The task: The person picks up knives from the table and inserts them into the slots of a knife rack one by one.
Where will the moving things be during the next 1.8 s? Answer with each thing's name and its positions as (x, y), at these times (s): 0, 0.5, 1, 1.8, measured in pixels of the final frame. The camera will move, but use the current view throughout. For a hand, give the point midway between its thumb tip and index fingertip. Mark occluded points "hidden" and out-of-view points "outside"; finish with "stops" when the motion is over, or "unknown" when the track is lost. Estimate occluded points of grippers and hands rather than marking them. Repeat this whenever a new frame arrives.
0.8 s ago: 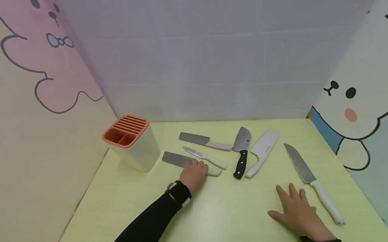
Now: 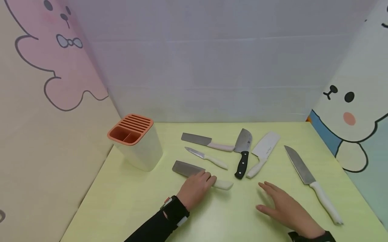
cream-handled rectangular-blade knife: (202, 175) (213, 180) (213, 178) (224, 174)
left hand: (211, 180) (222, 186) (220, 181) (138, 134)
right hand: (257, 195) (229, 190) (221, 192) (235, 180)

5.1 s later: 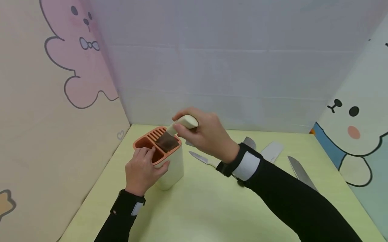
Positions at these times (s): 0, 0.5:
cream-handled rectangular-blade knife: (173, 132) (165, 136)
right hand: (174, 124) (165, 130)

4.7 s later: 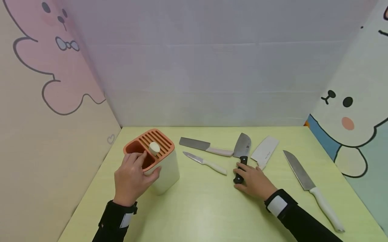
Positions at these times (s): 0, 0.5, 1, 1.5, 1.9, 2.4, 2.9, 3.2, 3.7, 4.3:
black-handled knife: (242, 157) (243, 156) (245, 155) (247, 154) (248, 154) (251, 152) (253, 152) (257, 150) (265, 150) (269, 149)
right hand: (233, 178) (233, 180) (235, 179) (236, 177) (239, 177) (244, 170) (246, 164) (255, 157) (273, 151) (281, 152)

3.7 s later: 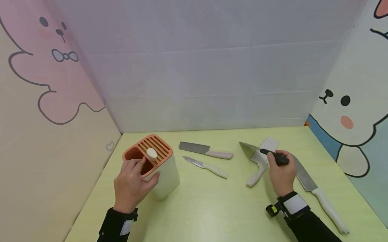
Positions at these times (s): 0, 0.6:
right hand: (273, 152) (281, 153)

